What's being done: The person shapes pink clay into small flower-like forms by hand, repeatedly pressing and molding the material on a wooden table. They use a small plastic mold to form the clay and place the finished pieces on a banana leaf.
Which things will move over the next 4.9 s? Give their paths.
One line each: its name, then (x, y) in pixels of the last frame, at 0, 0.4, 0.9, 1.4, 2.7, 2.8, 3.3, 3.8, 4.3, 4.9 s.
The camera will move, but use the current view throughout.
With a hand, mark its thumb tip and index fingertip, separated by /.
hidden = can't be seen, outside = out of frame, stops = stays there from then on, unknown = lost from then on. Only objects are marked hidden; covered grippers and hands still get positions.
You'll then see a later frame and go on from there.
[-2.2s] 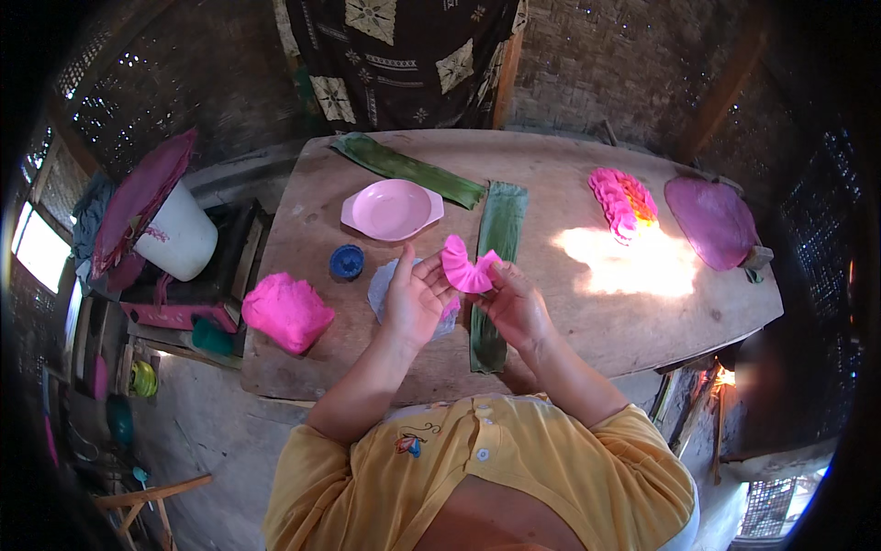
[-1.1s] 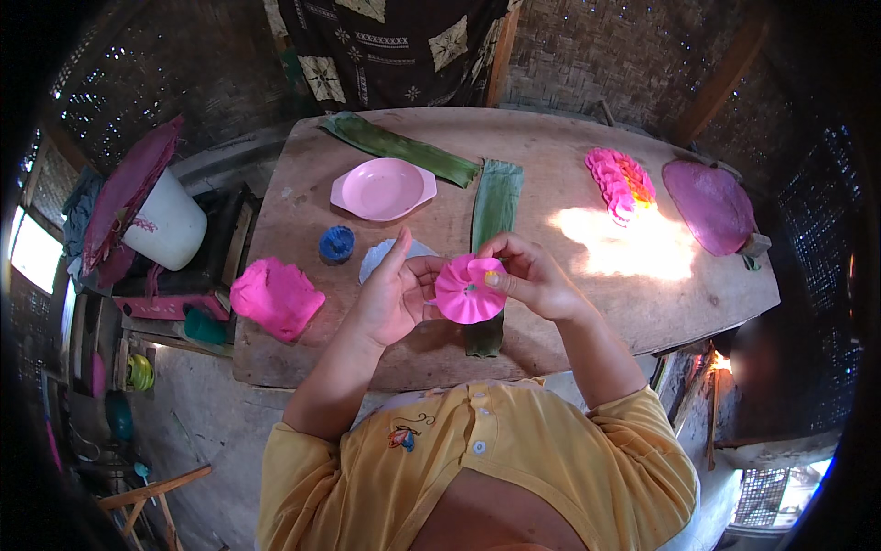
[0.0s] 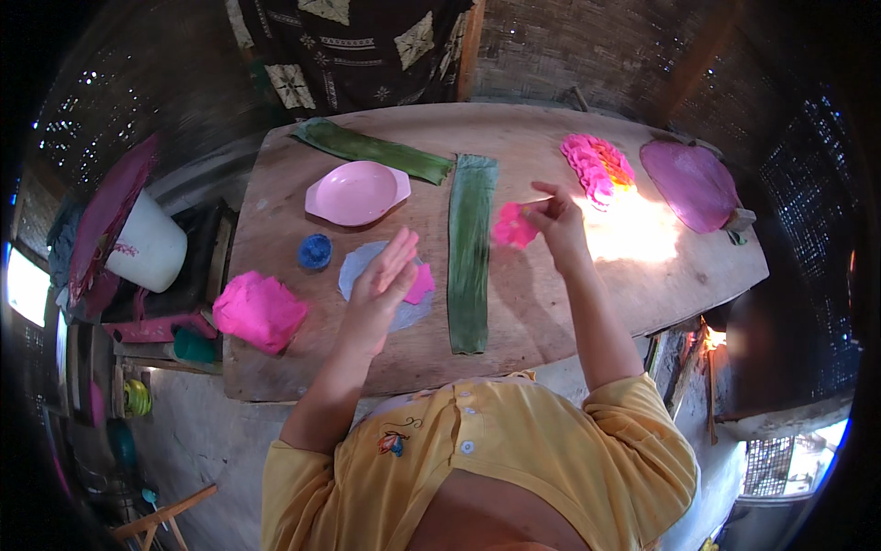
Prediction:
small pink clay flower: (513, 226) (549, 226) stops
small pink clay piece: (420, 284) (420, 284) (420, 284) (375, 297) (370, 334) (370, 340) (352, 372) (303, 469) (347, 357) (364, 319)
left hand: (414, 265)/(407, 231) (384, 265)/(384, 239) (346, 270)/(349, 251) (375, 280)/(361, 270) unknown
right hand: (524, 212)/(531, 187) (570, 223)/(576, 202) (573, 236)/(577, 209) (413, 282)/(406, 266) (367, 428)/(313, 239) (350, 401)/(310, 231) (353, 323)/(349, 145) (400, 343)/(386, 182) (404, 461)/(348, 432) (424, 294)/(419, 278)

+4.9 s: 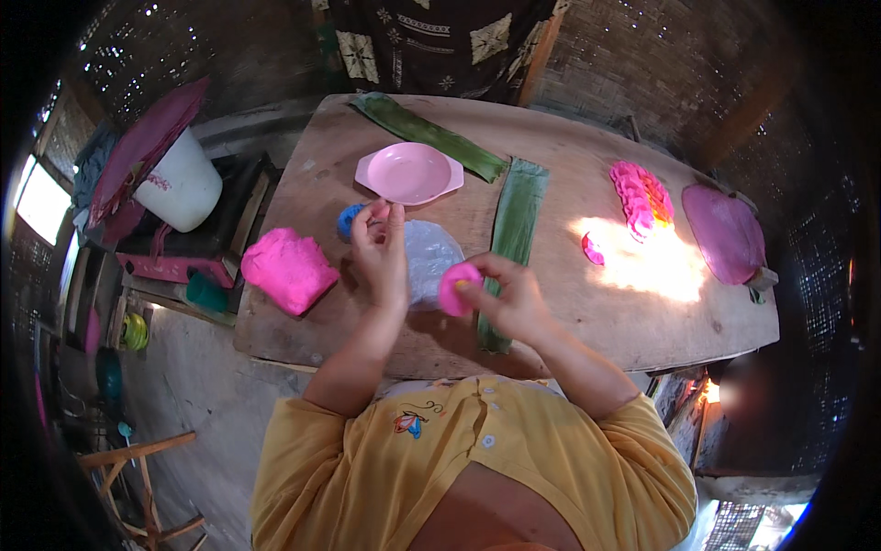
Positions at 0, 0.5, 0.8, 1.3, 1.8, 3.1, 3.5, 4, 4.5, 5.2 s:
small pink clay piece: (460, 288) (511, 277) (514, 263) (487, 265) (509, 276) (531, 181) (531, 249) (484, 272) (493, 239) (512, 248)
round translucent plastic sheet: (427, 262) (427, 266) (439, 270) (462, 255) (488, 271) (511, 203) (501, 269) (439, 272) stops
left hand: (408, 208)/(388, 197) (405, 259)/(391, 253) (432, 257)/(427, 247) (418, 235)/(410, 218) (488, 369)/(498, 342) (488, 367)/(498, 344) (477, 273)/(440, 231) (477, 268)/(452, 192) (463, 240)/(458, 227) (476, 257)/(470, 239)
right hand: (464, 284)/(459, 268) (503, 275)/(503, 266) (505, 260)/(510, 249) (484, 261)/(483, 242) (504, 284)/(519, 266) (521, 182)/(547, 166) (548, 216)/(545, 227) (495, 270)/(512, 219) (469, 319)/(476, 244) (493, 309)/(507, 227)

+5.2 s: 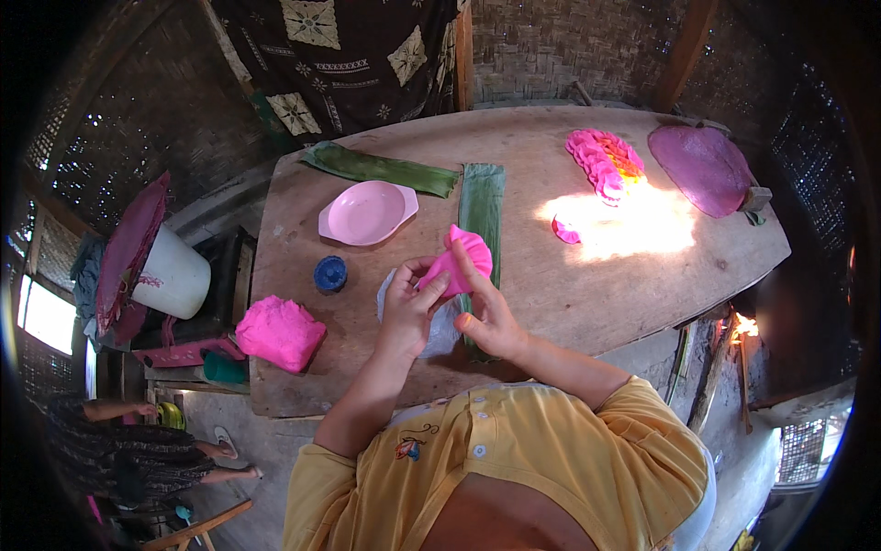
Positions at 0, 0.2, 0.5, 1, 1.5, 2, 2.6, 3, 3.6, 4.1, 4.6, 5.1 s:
small pink clay piece: (460, 263) (460, 265) (480, 261) (477, 308) (449, 260) (464, 276) (461, 280) (463, 285) (460, 284) (444, 266) (465, 252) (569, 227)
left hand: (441, 277)/(433, 260) (441, 279)/(432, 263) (432, 290)/(426, 271) (449, 262)/(469, 287) (421, 253)/(435, 248) (438, 263)/(451, 259) (464, 284)/(454, 266) (460, 283)/(453, 260) (460, 284)/(445, 251) (414, 261)/(434, 256) (405, 263)/(443, 248) (426, 262)/(459, 255)
right hand: (460, 325)/(459, 240) (467, 316)/(462, 243) (537, 285)/(487, 221) (456, 303)/(464, 237) (482, 268)/(464, 269) (486, 262)/(479, 263) (476, 276)/(478, 261) (475, 278)/(468, 238) (472, 275)/(472, 228) (452, 301)/(458, 252) (470, 262)/(471, 240) (573, 228)/(578, 215)

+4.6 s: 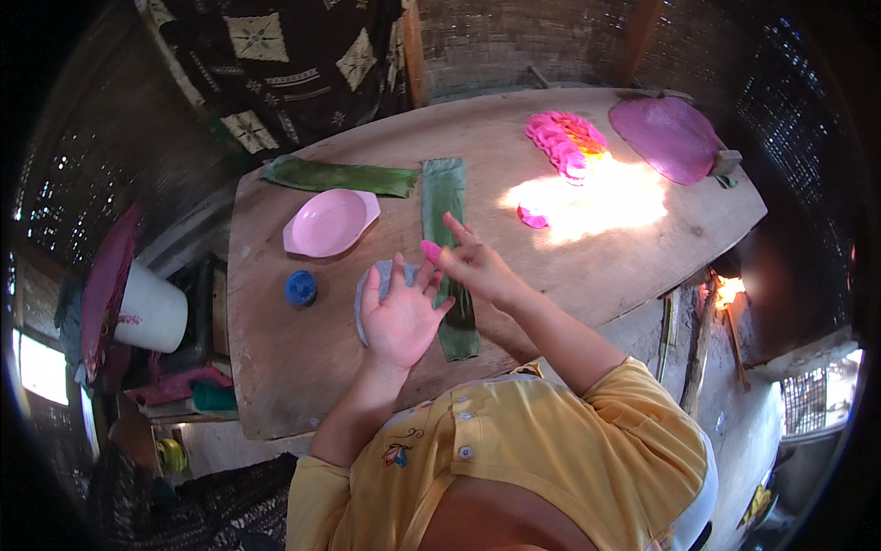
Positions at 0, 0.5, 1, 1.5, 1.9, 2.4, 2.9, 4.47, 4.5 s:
small pink clay flower: (533, 216) (533, 216) (532, 213) (507, 207) hidden hidden hidden hidden hidden
small pink clay piece: (431, 251) (536, 212) (535, 212) (508, 205) (394, 302) (390, 304) (401, 313) (414, 319) (416, 318)
round translucent plastic sheet: (385, 295) (385, 295) (385, 295) (385, 295) (385, 295) (385, 295) (385, 295) (407, 297) (408, 297)
left hand: (371, 269)/(407, 250) (392, 266)/(426, 254) (392, 270)/(424, 257) (366, 259)/(396, 246) (330, 245)/(358, 224) (321, 251)/(348, 216) (328, 271)/(348, 226) (418, 327)/(396, 313) (424, 328)/(402, 313)
right hand: (436, 260)/(435, 237) (540, 212)/(544, 199) (529, 235)/(538, 194) (569, 192)/(504, 199) (406, 377)/(398, 306) (411, 358)/(395, 308) (404, 308)/(399, 273) (466, 260)/(486, 257) (464, 260)/(483, 257)

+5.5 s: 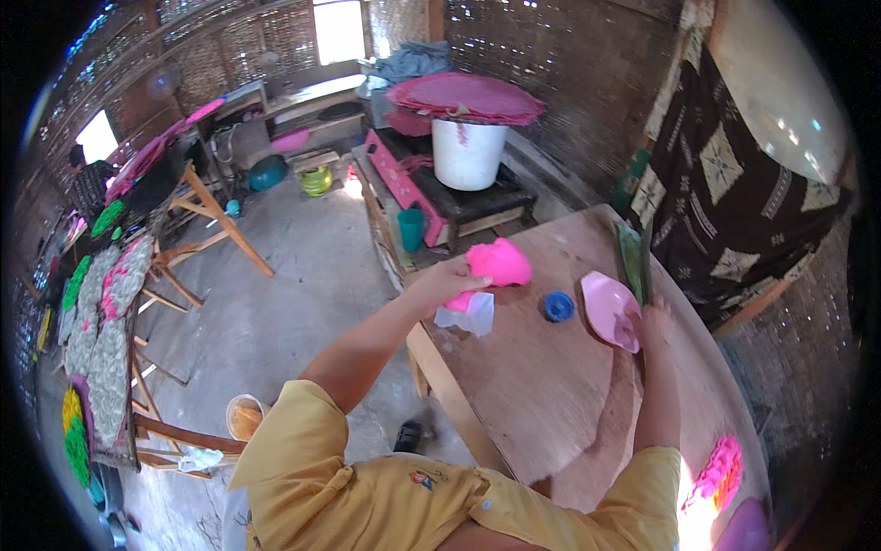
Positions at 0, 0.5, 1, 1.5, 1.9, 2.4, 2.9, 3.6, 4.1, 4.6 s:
small pink clay piece: (460, 300) (453, 285) (487, 293) hidden hidden hidden hidden hidden hidden hidden
round translucent plastic sheet: (467, 314) (449, 291) (480, 296) (347, 280) (245, 238) (224, 199) (238, 165) (259, 121) (268, 114) (276, 116)
large pink clay lump: (500, 263) (503, 269) (520, 275) (385, 255) (264, 215) (233, 176) (245, 147) (265, 111) (274, 107) (281, 112)
green banana leaf strip: (646, 269) (644, 287) (666, 317) (626, 277) (375, 177) (322, 133) (318, 102) (348, 94) (317, 86) (290, 100)
pink plastic bowl: (611, 311) (614, 312) (622, 322) (557, 301) (337, 207) (304, 156) (301, 121) (329, 104) (306, 93) (279, 104)
left hand: (490, 282)/(487, 282) (479, 277)/(473, 245) (510, 295)/(516, 250) (355, 243)/(379, 254) (245, 208)/(270, 208) (215, 178)/(232, 175) (229, 151)/(243, 147) (253, 111)/(266, 111) (264, 106)/(276, 108) (275, 109)/(282, 116)
right hand: (630, 315)/(647, 314) (633, 330)/(649, 326) (649, 342)/(659, 348) (619, 309)/(630, 321) (381, 207)/(395, 208) (327, 152)/(335, 153) (322, 119)/(327, 120) (348, 104)/(353, 106) (317, 91)/(322, 93) (288, 103)/(292, 104)

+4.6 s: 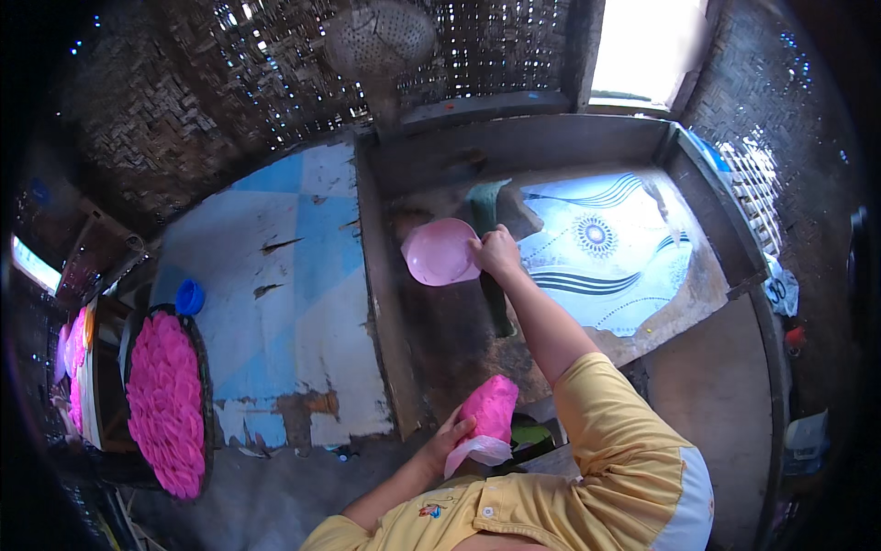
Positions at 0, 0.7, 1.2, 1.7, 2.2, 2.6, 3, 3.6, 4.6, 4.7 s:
round translucent plastic sheet: (478, 455) (455, 376) (431, 349) (418, 344) (404, 338) (440, 347) (467, 353) (488, 363) (478, 366) (480, 364)
large pink clay lump: (489, 409) (441, 338) (424, 313) (412, 309) (401, 305) (433, 313) (453, 321) (467, 330) (452, 336) (454, 333)
green banana leaf strip: (491, 252) (515, 275) stops
red cushion with cartoon print: (592, 392) (592, 392) (592, 392) (590, 388) (632, 395) (593, 447) (549, 456) (550, 428) hidden hidden
left hand: (470, 418)/(484, 400) (450, 345)/(415, 332) (431, 321)/(397, 305) (380, 307)/(340, 289) (409, 316)/(371, 304) (447, 320)/(401, 310) (470, 332)/(422, 318) (491, 352)/(445, 333) (478, 358)/(418, 346) (479, 354)/(420, 341)
right hand: (475, 246)/(487, 247) (542, 283)/(557, 251) (609, 438)/(610, 438) (575, 416)/(588, 404) (637, 418)/(641, 409) (565, 496)/(569, 480) (561, 487)/(569, 484) (625, 414)/(631, 414) (539, 335)/(536, 311) (538, 341)/(530, 309)

